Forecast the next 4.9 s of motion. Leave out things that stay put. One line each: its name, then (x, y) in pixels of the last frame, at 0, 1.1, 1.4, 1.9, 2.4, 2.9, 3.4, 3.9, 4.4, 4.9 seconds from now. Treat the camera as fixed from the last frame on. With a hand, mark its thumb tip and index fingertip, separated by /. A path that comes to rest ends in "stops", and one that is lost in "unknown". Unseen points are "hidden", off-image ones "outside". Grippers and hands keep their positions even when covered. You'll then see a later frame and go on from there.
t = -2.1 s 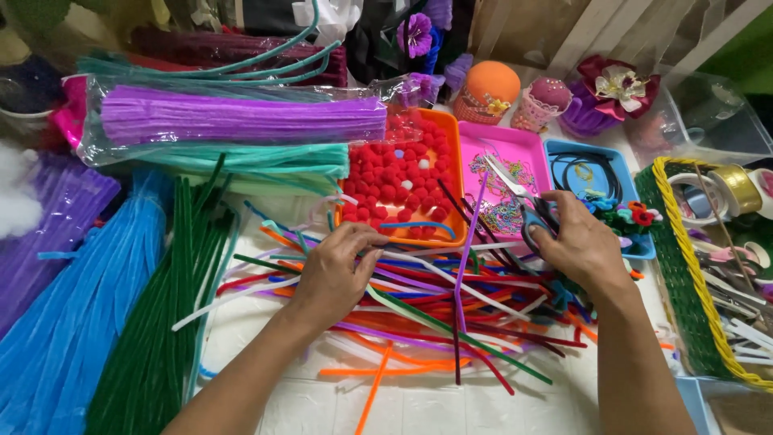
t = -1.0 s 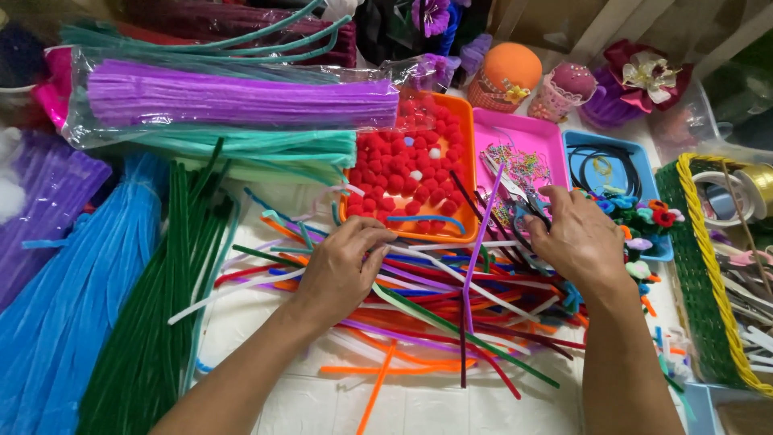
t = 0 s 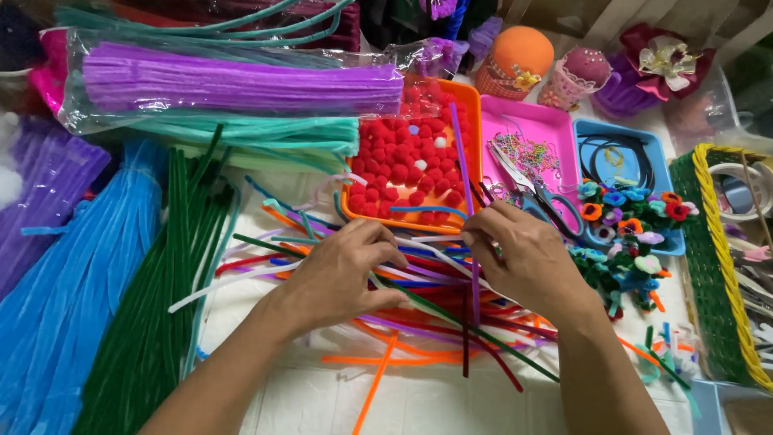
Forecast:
short red pipe cleaners: hidden hidden hidden hidden (405, 244) (398, 244) (400, 249) (473, 241) (498, 200) (418, 214)
purple pipe cleaner: (470, 211) (403, 265) (402, 263) hidden hidden hidden hidden hidden (472, 230) (472, 230)
left hand: (408, 299)/(399, 267) (383, 298)/(382, 279) (383, 290)/(376, 279) (380, 249)/(381, 250) (373, 232)/(372, 241) (367, 226)/(363, 241) (375, 225)/(376, 242) (386, 288)/(379, 280) (402, 265)/(400, 268) (405, 217)/(375, 233)
right hand: (474, 238)/(468, 236) (434, 277)/(436, 275) (429, 274)/(429, 268) (426, 276)/(425, 274) (425, 267)/(441, 271) (426, 260)/(436, 264) (418, 275)/(419, 271) (468, 258)/(449, 273) (490, 222)/(467, 227) (443, 235)/(435, 245)

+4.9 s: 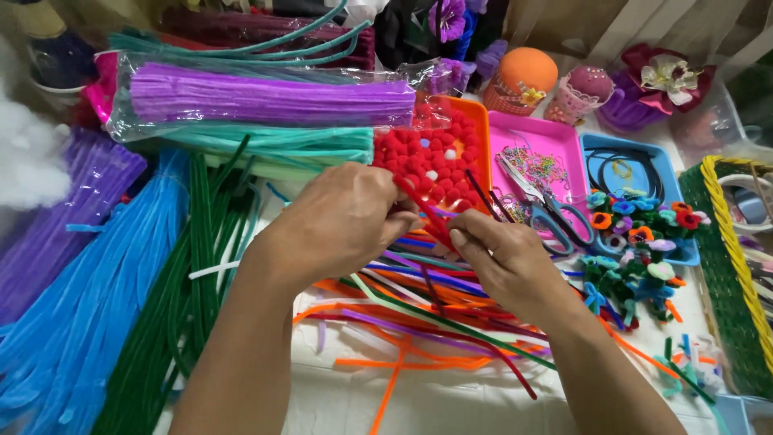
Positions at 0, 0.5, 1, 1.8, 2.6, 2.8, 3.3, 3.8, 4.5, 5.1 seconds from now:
short red pipe cleaners: (429, 217) (585, 156) (483, 202) (474, 193) (458, 199) (455, 202) (455, 194) (457, 203) (464, 198) (442, 205)
left hand: (417, 220)/(388, 235) (411, 190)/(415, 151) (334, 149)/(338, 117) (470, 192)/(473, 191) (455, 176)/(463, 180) (458, 178)/(465, 183) (445, 163)/(455, 167) (447, 169)/(465, 175) (454, 164)/(473, 164) (424, 171)/(431, 175)
right hand: (454, 237)/(446, 248) (576, 194)/(555, 177) (510, 220)/(499, 234) (495, 219)/(485, 229) (481, 226)/(466, 237) (472, 234)/(465, 251) (485, 228)/(475, 233) (483, 241)/(479, 240) (483, 242)/(493, 250) (470, 236)/(462, 223)

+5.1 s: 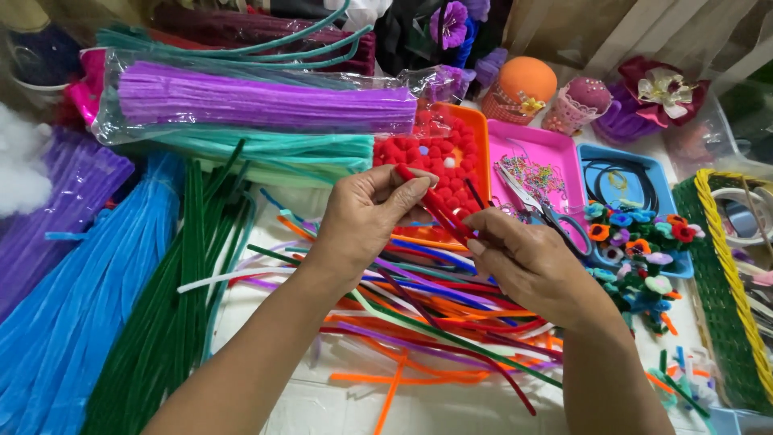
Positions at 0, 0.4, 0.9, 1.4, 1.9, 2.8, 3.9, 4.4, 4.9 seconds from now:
bunch of long orange pipe cleaners: (442, 317) (442, 317) (442, 317) (442, 317) (442, 317) (442, 317) (442, 317) (442, 317) (424, 309)
left hand: (428, 181)/(434, 185) (432, 181)/(435, 183) (433, 188)/(437, 188) (448, 204)/(450, 199) (441, 198)/(441, 211) (430, 179)/(428, 196) (394, 246)/(387, 232) (434, 327)/(428, 321) (422, 281)/(425, 282)
right hand: (472, 247)/(463, 234) (480, 242)/(466, 247) (474, 247)/(465, 257) (468, 243)/(466, 265) (457, 242)/(448, 226) (466, 242)/(458, 255) (441, 255)/(442, 252) (460, 252)/(456, 244) (479, 256)/(473, 243)

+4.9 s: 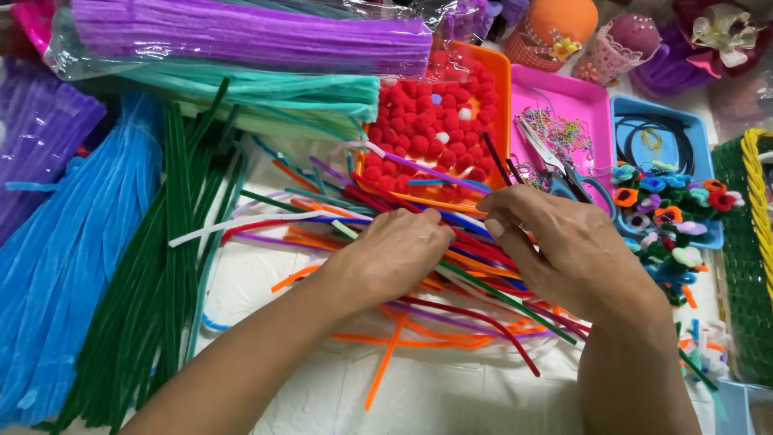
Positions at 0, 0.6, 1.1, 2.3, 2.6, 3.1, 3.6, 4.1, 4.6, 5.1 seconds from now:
bunch of long orange pipe cleaners: (429, 278) (430, 278) (435, 279) (433, 191) (415, 150) (400, 108) (368, 91) (444, 152) (455, 234) (446, 226)
left hand: (428, 248)/(432, 248) (412, 256)/(413, 267) (414, 274)/(417, 268) (402, 194)/(409, 191) (393, 151)/(391, 158) (392, 119)/(390, 110) (358, 103)/(354, 93) (419, 153)/(432, 145) (448, 238)/(454, 230) (442, 237)/(449, 212)
right hand: (495, 225)/(488, 210) (490, 228)/(480, 216) (483, 233)/(473, 220) (513, 208)/(473, 230) (471, 249)/(453, 244) (424, 290)/(425, 273) (412, 247)/(406, 230) (391, 296)/(386, 254) (471, 282)/(467, 237) (484, 281)/(471, 247)

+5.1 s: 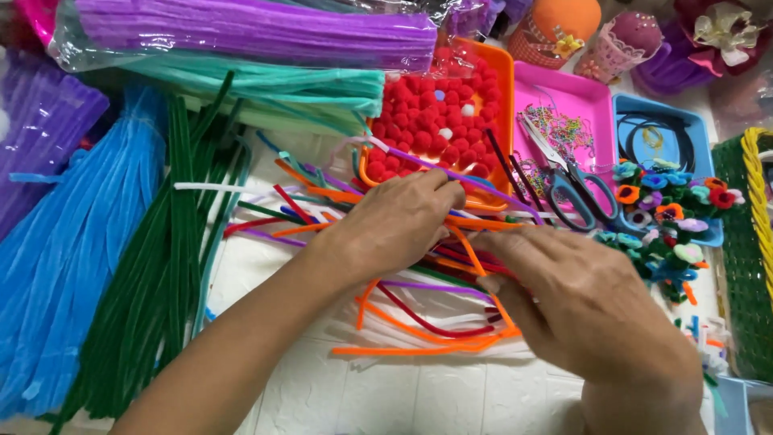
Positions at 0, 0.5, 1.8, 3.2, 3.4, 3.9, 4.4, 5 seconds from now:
bunch of long orange pipe cleaners: (449, 222) (451, 219) (432, 202) (442, 207) (438, 207) (444, 211) (431, 223) (432, 222)
bent orange pipe cleaner: (408, 352) (402, 350) (442, 331) (455, 202) (451, 201) hidden hidden hidden
left hand: (444, 233)/(452, 208) (447, 235)/(450, 208) (408, 333)/(436, 279) (409, 217)/(403, 207) (387, 214)/(378, 213) (377, 220)/(375, 232) (381, 240)/(376, 235) (381, 225)/(370, 230)
right hand: (487, 277)/(475, 243) (416, 335)/(420, 330) (448, 348)/(462, 350) (482, 211)/(469, 191) (493, 212)/(475, 197) (520, 221)/(513, 219) (466, 234)/(460, 238) (471, 227)/(466, 238)

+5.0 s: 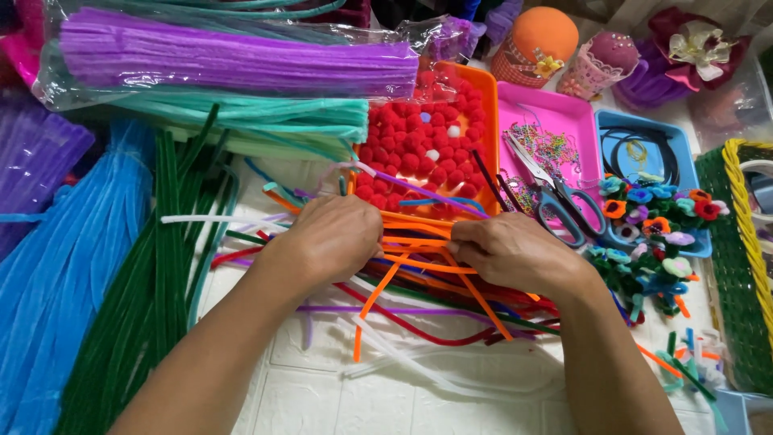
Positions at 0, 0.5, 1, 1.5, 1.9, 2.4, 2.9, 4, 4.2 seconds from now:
bunch of long orange pipe cleaners: (417, 244) (436, 242) (457, 267) stops
short orange pipe cleaners: hidden (453, 224) (481, 179) (473, 180) (458, 196) (459, 194) (474, 180) (455, 203) (447, 191)
short white pipe cleaners: hidden hidden hidden hidden (433, 246) (451, 236) (443, 229) (404, 223) (410, 228)
left hand: (368, 246)/(358, 252) (415, 228)/(410, 224) (411, 204)/(408, 195) (406, 243)/(403, 232) (424, 251)/(401, 250) (402, 240)/(411, 242) (415, 221)/(404, 219) (377, 208)/(368, 202) (378, 215)/(365, 210)
right hand: (457, 246)/(453, 256) (479, 243)/(452, 228) (515, 204)/(530, 223) (503, 209)/(522, 227) (487, 216)/(497, 222) (490, 217)/(501, 224) (494, 203)/(500, 204) (468, 219)/(477, 219) (472, 214)/(491, 224)

